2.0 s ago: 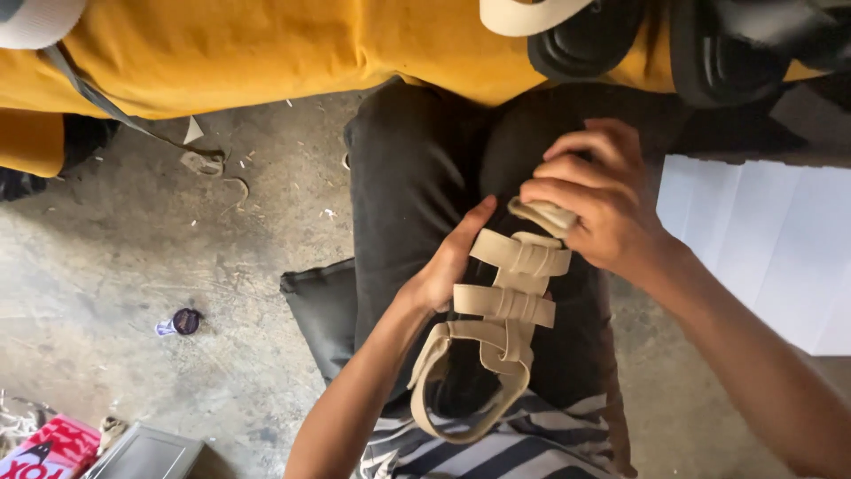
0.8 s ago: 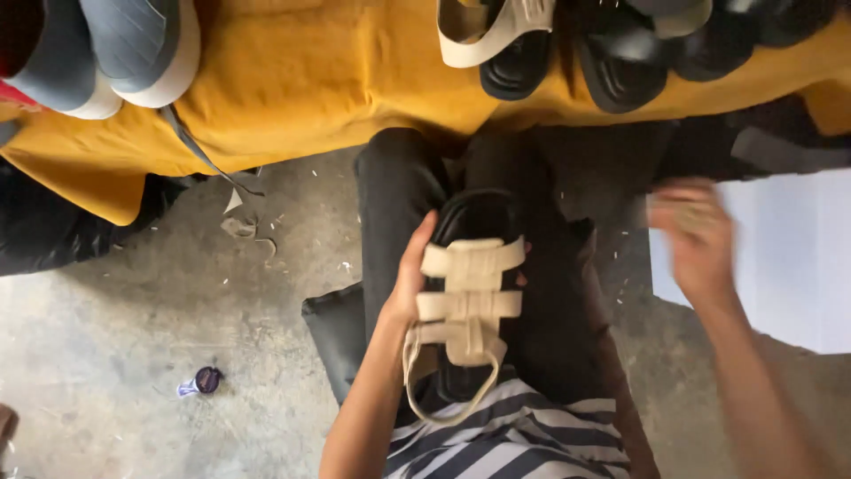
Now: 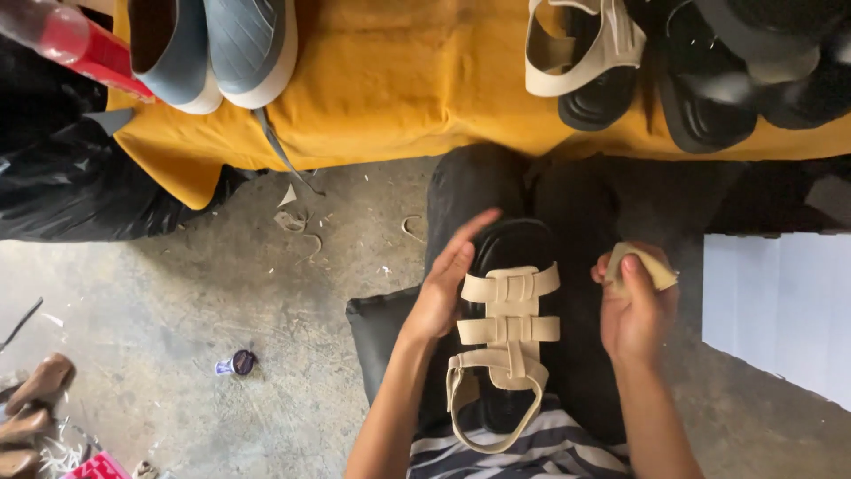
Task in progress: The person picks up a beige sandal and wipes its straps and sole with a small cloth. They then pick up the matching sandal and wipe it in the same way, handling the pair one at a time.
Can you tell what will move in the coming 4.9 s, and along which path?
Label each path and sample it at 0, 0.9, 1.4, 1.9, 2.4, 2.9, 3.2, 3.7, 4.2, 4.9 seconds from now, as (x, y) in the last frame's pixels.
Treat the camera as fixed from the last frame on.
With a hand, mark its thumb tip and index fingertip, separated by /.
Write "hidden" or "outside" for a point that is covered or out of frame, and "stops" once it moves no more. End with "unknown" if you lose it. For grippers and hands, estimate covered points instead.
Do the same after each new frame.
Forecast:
beige strappy sandal with black sole: (505, 330) (492, 298) stops
beige strappy sandal with black sole: (592, 51) (598, 6) (618, 316) (612, 308) (608, 319) (601, 307) (603, 308) (596, 307) stops
small folded beige cloth: (640, 267) (623, 260) (702, 279) (694, 296) (718, 253) (634, 253) (638, 252) (620, 238) (611, 229) (621, 249)
left hand: (472, 241)/(493, 217) (621, 81)/(600, 38) (652, 417)/(647, 407) (599, 338)/(603, 312) (597, 320)/(603, 328) (603, 310)/(617, 329) (606, 312)/(628, 361) (598, 307)/(608, 375) (598, 314)/(607, 367) (600, 322)/(623, 363)
right hand: (627, 258)/(629, 253) (618, 250)/(611, 248) (706, 277)/(680, 262) (695, 294)/(694, 280) (703, 258)/(707, 245) (654, 253)/(621, 242) (650, 252)/(621, 241) (607, 239)/(610, 233) (614, 235)/(608, 228) (601, 245)/(613, 240)

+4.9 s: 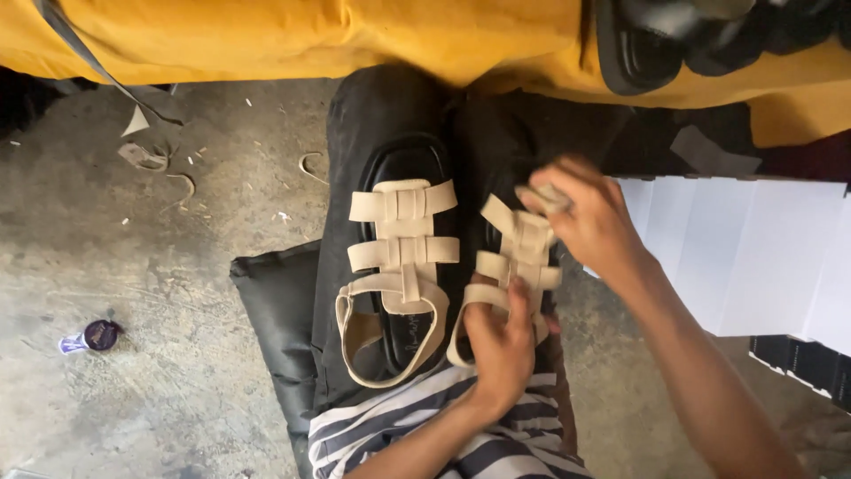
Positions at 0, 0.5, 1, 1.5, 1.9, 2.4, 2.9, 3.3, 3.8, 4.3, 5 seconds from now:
beige strappy sandal with black sole: (515, 269) (516, 267) (515, 268) (517, 260) (527, 270) (523, 268) (542, 268) (567, 259) (541, 236) (518, 241) (521, 240)
small folded beige cloth: (544, 198) (549, 201) (542, 193) (537, 165) (560, 191) (528, 185) (633, 185) (748, 254) (582, 271) (573, 274) (585, 285)
left hand: (520, 277)/(540, 317) (511, 279)/(525, 291) (518, 270)/(521, 276) (516, 276)/(521, 278) (526, 278)/(526, 317) (524, 284)/(523, 281) (519, 275)/(510, 247) (501, 266)/(547, 216) (497, 243)/(506, 197) (505, 285)/(503, 240) (511, 277)/(491, 232)
right hand: (524, 193)/(536, 188) (528, 201)/(534, 191) (518, 192)/(527, 183) (515, 165)/(529, 163) (543, 190)/(551, 183) (509, 189)/(532, 183) (618, 171)/(627, 169) (741, 235)/(744, 233) (557, 255)/(572, 254) (552, 253)/(562, 250) (561, 267)/(569, 263)

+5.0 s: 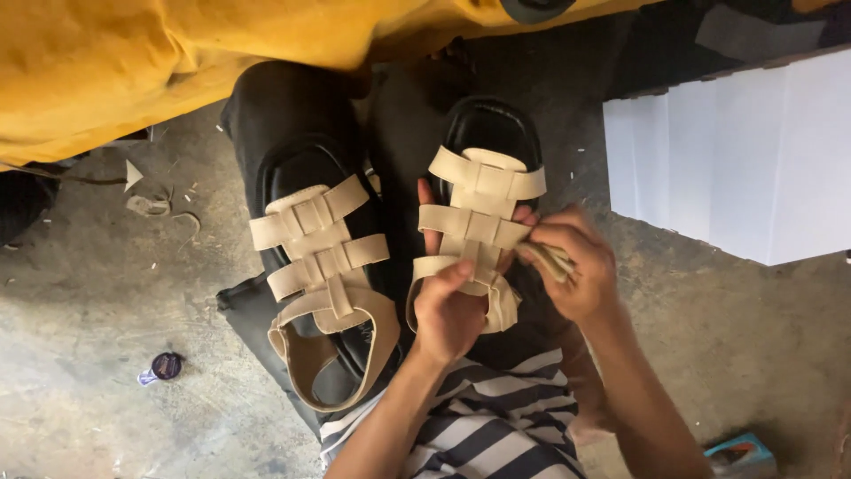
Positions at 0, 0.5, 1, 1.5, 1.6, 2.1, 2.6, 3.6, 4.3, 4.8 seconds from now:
beige strappy sandal with black sole: (479, 220) (478, 218) (483, 223) (479, 224) (483, 219) (487, 222) (490, 223) (502, 225) (496, 224) (484, 227)
small folded beige cloth: (551, 259) (539, 242) (597, 187) (497, 140) (516, 140) (534, 204) (499, 210) (483, 263) (489, 251) (488, 252)
left hand: (468, 266)/(449, 216) (463, 269)/(450, 211) (448, 242)/(437, 177) (486, 241)/(484, 226) (484, 239)/(478, 227) (483, 247)/(472, 230) (497, 255)/(483, 259) (516, 269)/(530, 269) (515, 269)/(514, 241) (513, 266)/(489, 200)
right hand: (520, 244)/(528, 238) (523, 221)/(541, 224) (547, 192)/(559, 192) (476, 132)/(492, 129) (477, 151)/(487, 138) (497, 195)/(506, 184) (497, 209)/(480, 199) (462, 248)/(463, 247) (461, 240)/(471, 235) (464, 249)/(472, 240)

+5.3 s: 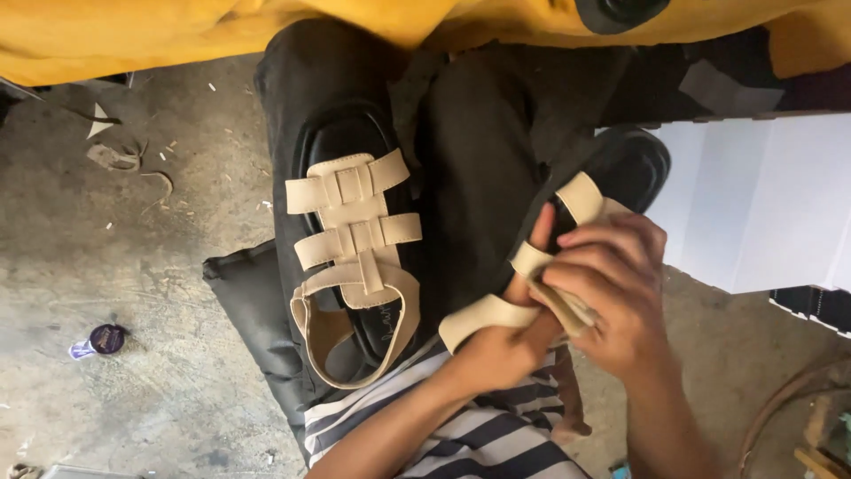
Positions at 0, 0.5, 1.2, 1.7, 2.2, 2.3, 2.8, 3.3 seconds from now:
beige strappy sandal with black sole: (565, 245) (554, 233) (547, 229) (541, 235) (550, 232) (553, 228) (566, 215) (623, 262)
small folded beige cloth: (565, 306) (616, 329) (627, 302) (688, 319) (691, 369) (622, 397) (612, 445) outside
left hand: (568, 309)/(557, 216) (461, 239)/(523, 188) (477, 245)/(544, 234) (538, 329)/(501, 333) (538, 339)/(583, 244) (532, 360)/(585, 245) (529, 316)/(582, 194) (653, 420)/(575, 208)
right hand: (532, 286)/(550, 282) (574, 302)/(592, 291) (648, 301)/(600, 263) (709, 309)/(669, 302) (665, 345)/(694, 324) (588, 354)/(618, 350) (567, 415)/(590, 390) (840, 283)/outside

